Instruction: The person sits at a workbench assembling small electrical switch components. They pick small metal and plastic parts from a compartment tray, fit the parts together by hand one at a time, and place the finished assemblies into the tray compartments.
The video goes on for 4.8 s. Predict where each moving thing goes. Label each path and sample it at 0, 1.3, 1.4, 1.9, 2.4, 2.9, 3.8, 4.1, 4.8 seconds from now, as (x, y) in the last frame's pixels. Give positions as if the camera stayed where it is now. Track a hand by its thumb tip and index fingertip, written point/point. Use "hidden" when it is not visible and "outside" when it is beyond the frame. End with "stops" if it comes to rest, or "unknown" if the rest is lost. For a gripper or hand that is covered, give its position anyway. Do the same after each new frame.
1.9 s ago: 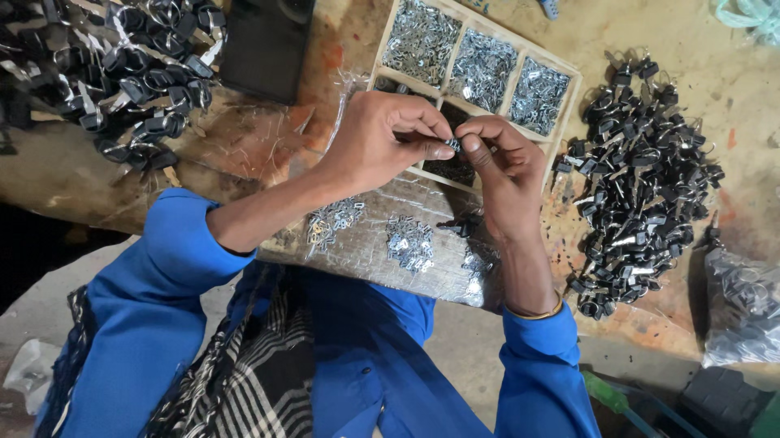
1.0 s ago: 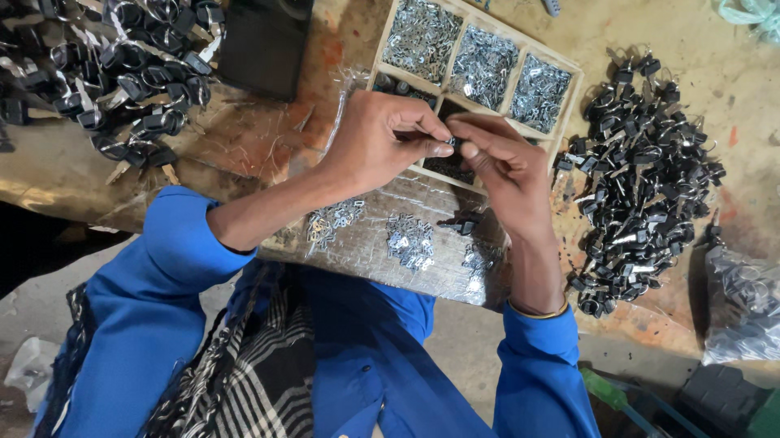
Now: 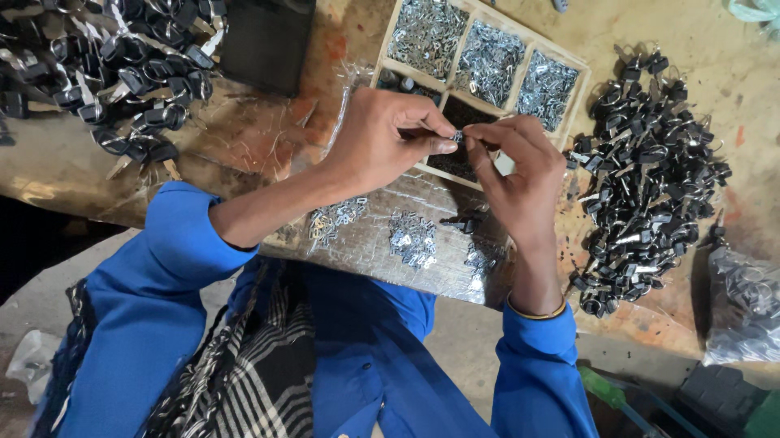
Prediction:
metal lock cylinder with blue end: (458, 137) (421, 149) (413, 176) (330, 242) (245, 314) (338, 340) (381, 339) (382, 331) (373, 342)
left hand: (452, 145)/(451, 131) (423, 149)/(420, 138) (412, 177)/(409, 166) (321, 247)/(311, 237) (239, 325)/(226, 316) (330, 348)/(332, 334) (367, 349)/(370, 338) (366, 342)/(371, 328) (363, 356)/(362, 342)
right hand: (473, 141)/(474, 128) (442, 206)/(444, 193) (431, 255)/(436, 247) (322, 324)/(338, 298) (300, 351)/(289, 339) (376, 333)/(379, 332) (429, 338)/(435, 327) (423, 347)/(438, 340) (379, 353)/(394, 351)

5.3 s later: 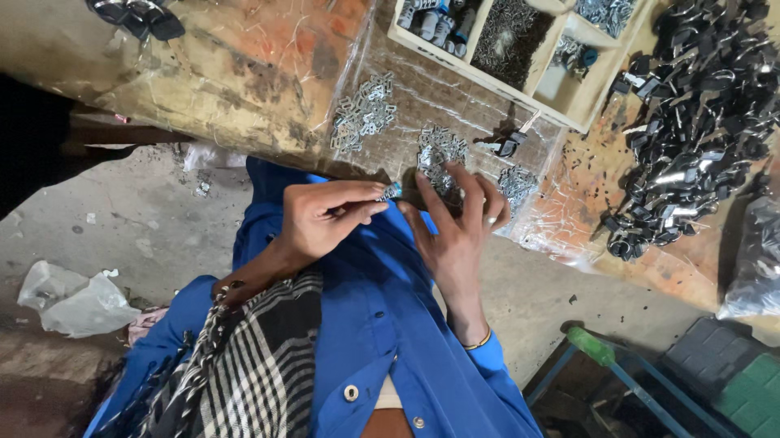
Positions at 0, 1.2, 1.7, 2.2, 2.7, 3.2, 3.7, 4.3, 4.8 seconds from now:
metal lock cylinder with blue end: (390, 192) (398, 197) (400, 197) (410, 208) (400, 197) (393, 200) (300, 171) (331, 187) (291, 178)
left hand: (376, 205)/(379, 189) (389, 213)/(390, 193) (386, 212)/(387, 193) (393, 222)/(397, 205) (388, 210)/(387, 194) (378, 214)/(379, 199) (291, 190)/(282, 169) (318, 207)/(315, 187) (285, 196)/(277, 178)
right hand: (408, 207)/(419, 184) (414, 213)/(412, 199) (402, 206)/(422, 193) (464, 216)/(482, 199) (438, 230)/(442, 228) (396, 215)/(407, 215) (337, 208)/(336, 187) (335, 203)/(348, 181) (316, 198)/(316, 170)

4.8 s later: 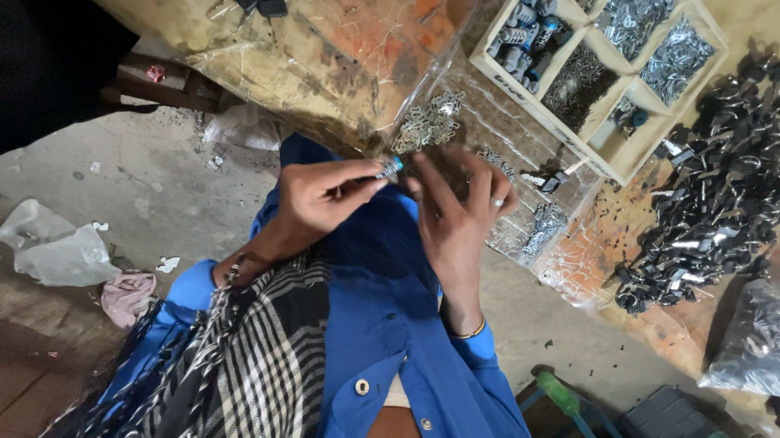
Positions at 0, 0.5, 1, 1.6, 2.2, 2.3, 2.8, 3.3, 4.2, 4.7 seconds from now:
metal lock cylinder with blue end: (389, 168) (412, 181) (434, 199) (485, 216) (497, 212) (496, 213) (492, 227) outside hidden hidden
black-headed keys on a ring: (551, 180) (551, 180) (551, 180) (582, 213) (501, 224) (499, 226) (497, 241) (724, 206) hidden hidden
black-headed keys on a ring: hidden hidden hidden hidden hidden hidden hidden hidden (583, 195) (566, 166)
left hand: (379, 183)/(378, 165) (401, 197)/(400, 177) (413, 211)/(420, 197) (480, 229)/(495, 199) (489, 216)/(502, 197) (488, 216)/(499, 200) (484, 235)/(499, 215) (460, 214)/(422, 240) (563, 113)/(557, 82) (647, 79)/(670, 57)
right hand: (409, 191)/(422, 166) (424, 206)/(433, 199) (424, 215)/(447, 192) (592, 189)/(606, 189) (522, 232)/(543, 210) (518, 230)/(533, 215) (499, 244)/(510, 223) (766, 182)/outside (624, 203)/(644, 194) (648, 120)/(664, 108)

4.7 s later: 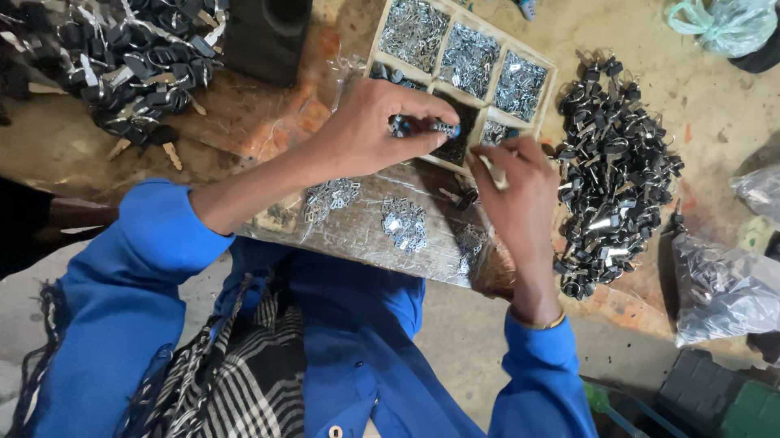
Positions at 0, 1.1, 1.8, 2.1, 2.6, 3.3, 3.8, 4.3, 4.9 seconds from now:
metal lock cylinder with blue end: (444, 128) (455, 96) (450, 97) (455, 93) (459, 90) (452, 95) (449, 97) (449, 98) (454, 92)
metal lock cylinder with blue end: (399, 125) (405, 98) (407, 100) (403, 99) stops
left hand: (439, 141)/(448, 123) (452, 107)/(457, 81) (451, 108)/(454, 84) (447, 107)/(452, 84) (452, 103)/(455, 79) (452, 107)/(453, 83) (451, 108)/(451, 86) (450, 109)/(448, 87) (446, 103)/(451, 81)
right hand: (469, 161)/(476, 150) (478, 95)/(473, 92) (466, 97)/(467, 85) (471, 99)/(476, 81) (475, 90)/(481, 89) (466, 99)/(467, 88) (459, 102)/(467, 86) (461, 102)/(463, 88) (475, 87)/(474, 73)

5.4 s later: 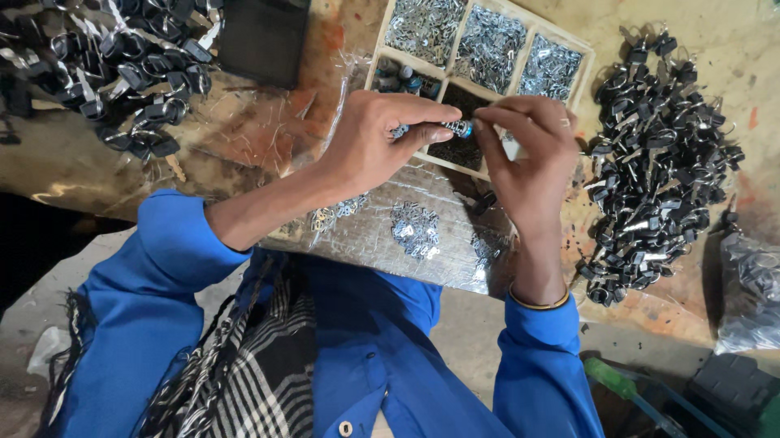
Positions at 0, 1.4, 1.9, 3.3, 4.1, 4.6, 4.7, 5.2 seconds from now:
left hand: (443, 132)/(458, 112) (443, 134)/(441, 121) (444, 136)/(442, 124) stops
right hand: (479, 128)/(484, 119) (474, 129)/(474, 123) (468, 127)/(472, 120) (469, 127)/(473, 122) (463, 133)/(466, 123) (471, 130)/(475, 123) stops

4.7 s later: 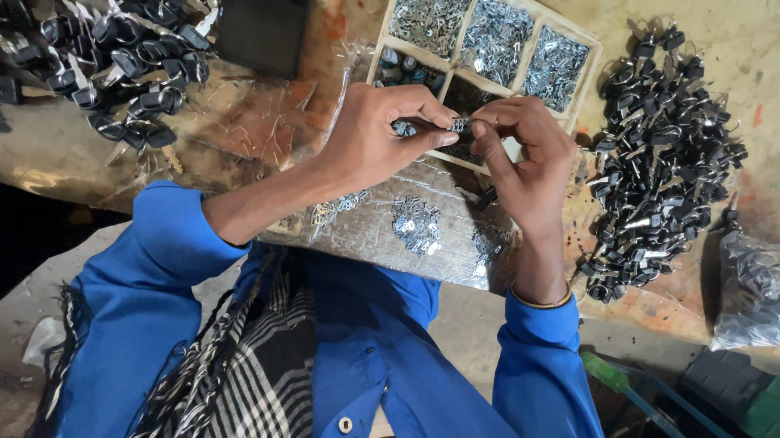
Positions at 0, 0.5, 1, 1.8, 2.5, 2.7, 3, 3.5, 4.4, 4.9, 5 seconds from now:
black-headed keys on a ring: (483, 198) (483, 198) (483, 198) (483, 198) (483, 198) (478, 214) stops
metal lock cylinder with blue end: (459, 124) (461, 124) (455, 129) (458, 127) (458, 132) (455, 142) (430, 206) (373, 293) (371, 291) (321, 274) (309, 274)
metal lock cylinder with blue end: (403, 128) (405, 128) (403, 133) (401, 130) (395, 135) (392, 145) (354, 205) hidden hidden hidden hidden
left hand: (450, 136)/(446, 121) (450, 135)/(449, 122) (445, 140)/(446, 127) (448, 138)/(443, 123) (447, 138)/(442, 125) (444, 149)/(437, 138) (415, 211)/(412, 199) (367, 301)/(368, 282) (362, 304)/(361, 287) (315, 291)/(310, 275) (303, 288)/(298, 272)
right hand: (477, 125)/(483, 118) (477, 124)/(485, 117) (477, 133)/(480, 117) (478, 118)/(482, 118) (515, 181)/(518, 165) (480, 232)/(486, 218) (450, 281)/(465, 272) (430, 307)/(455, 289) (381, 300)/(402, 289) (350, 281)/(347, 257) (339, 278)/(344, 253)

